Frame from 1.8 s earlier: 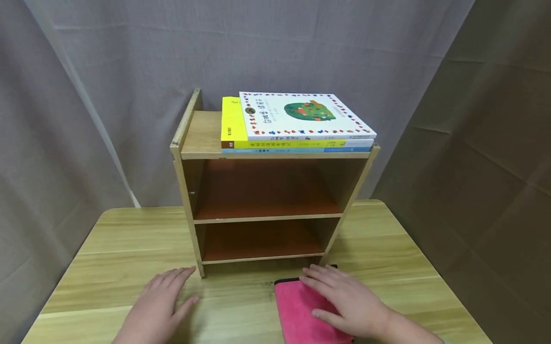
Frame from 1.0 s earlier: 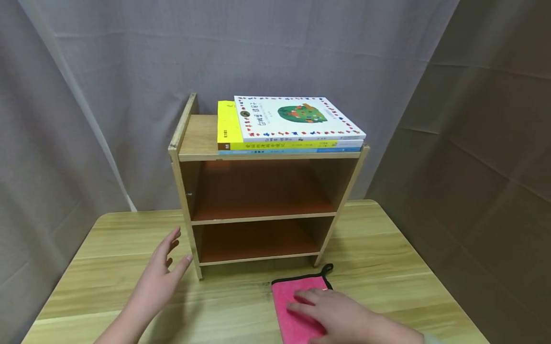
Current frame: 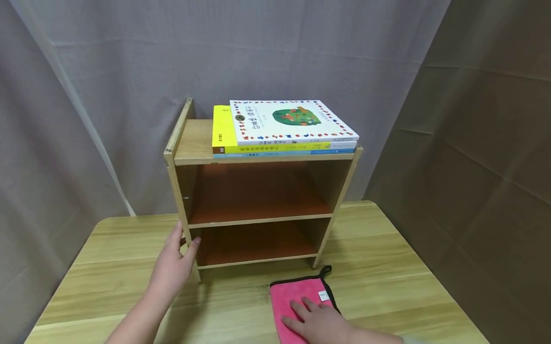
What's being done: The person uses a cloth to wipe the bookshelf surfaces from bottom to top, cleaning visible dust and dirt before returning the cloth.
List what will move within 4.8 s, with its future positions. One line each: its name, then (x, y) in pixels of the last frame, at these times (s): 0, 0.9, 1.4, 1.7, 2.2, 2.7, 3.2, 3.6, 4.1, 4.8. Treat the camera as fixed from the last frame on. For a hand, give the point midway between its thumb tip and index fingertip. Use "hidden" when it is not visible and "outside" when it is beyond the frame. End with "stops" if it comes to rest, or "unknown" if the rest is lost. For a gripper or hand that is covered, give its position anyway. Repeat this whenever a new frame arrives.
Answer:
pink cloth with black trim: (305, 311) (301, 294) (303, 296) (306, 301) (307, 303) (304, 301) (298, 296) (297, 288) (302, 284) (307, 279)
right hand: (295, 332) (306, 304) (303, 299) (303, 305) (297, 321) (311, 304) (307, 304) (312, 298) (314, 291) (323, 286)

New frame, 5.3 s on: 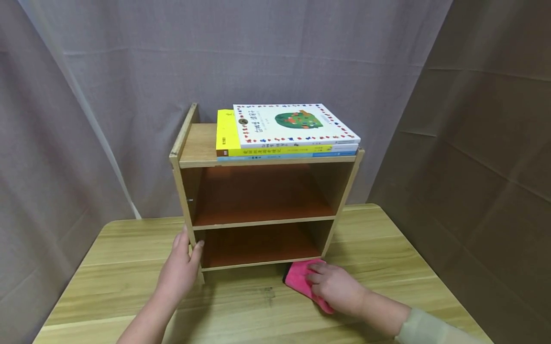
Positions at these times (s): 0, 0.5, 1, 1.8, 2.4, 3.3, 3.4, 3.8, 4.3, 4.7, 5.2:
pink cloth with black trim: (308, 281) (306, 282) (300, 283) (292, 280) (285, 280) (271, 280) (269, 281) (262, 279) (254, 278) (245, 278) (239, 277)
right hand: (326, 287) (319, 285) (312, 288) (300, 282) (291, 284) (275, 281) (273, 281) (265, 278) (255, 278) (245, 278) (238, 276)

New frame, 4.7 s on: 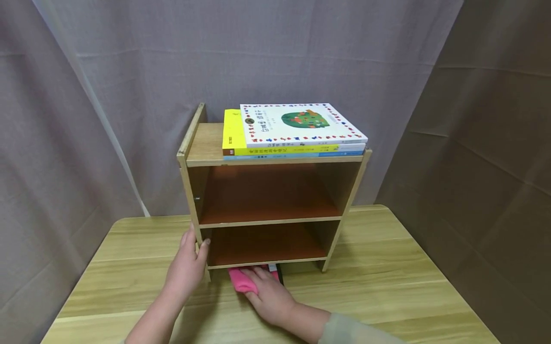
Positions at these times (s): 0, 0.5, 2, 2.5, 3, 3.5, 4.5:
pink cloth with black trim: (251, 277) (244, 276) (231, 280) (229, 282) (227, 288) (229, 291) (237, 289)
right hand: (250, 277) (243, 274) (228, 280) (226, 288) (234, 295) (238, 297) (248, 294)

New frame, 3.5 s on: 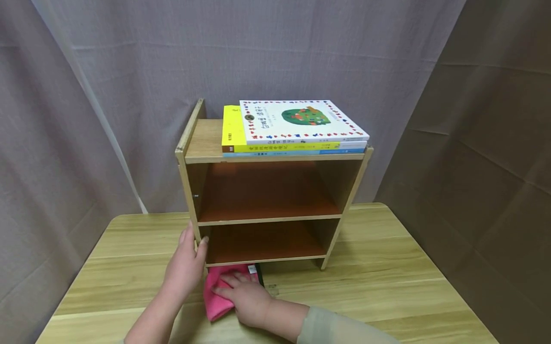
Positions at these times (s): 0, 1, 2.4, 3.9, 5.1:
pink cloth with black trim: (227, 289) (236, 287) (281, 292) (334, 291) (358, 275)
right hand: (237, 295) (247, 292) (297, 298) (355, 296) (373, 258)

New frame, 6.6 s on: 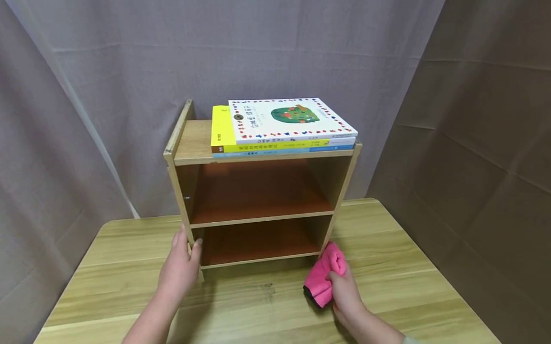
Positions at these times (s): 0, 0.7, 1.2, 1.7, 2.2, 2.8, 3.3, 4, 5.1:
pink cloth with black trim: (325, 273) (320, 276) (318, 278) (315, 277) (311, 269) (304, 261) (303, 261) (302, 261) (298, 262)
left hand: (203, 227) (203, 227) (203, 227) (203, 228) (202, 228) (203, 228) (202, 228) (207, 228) (202, 204)
right hand: (341, 264) (337, 263) (335, 265) (327, 265) (313, 268) (304, 268) (305, 271) (302, 270) (293, 271)

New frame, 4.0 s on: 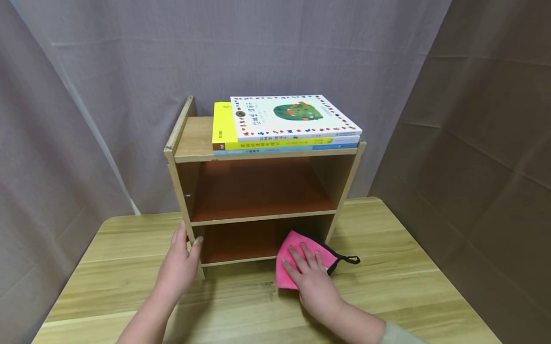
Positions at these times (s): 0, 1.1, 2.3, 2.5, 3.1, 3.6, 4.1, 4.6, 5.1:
pink cloth with black trim: (303, 260) (299, 261) (291, 262) (288, 262) (282, 263) (274, 264) (268, 264) (259, 264) (251, 265)
left hand: (208, 226) (203, 202) (210, 200) stops
right hand: (303, 269) (294, 270) (281, 269) (279, 270) (272, 271) (264, 271) (258, 271) (249, 272) (242, 274)

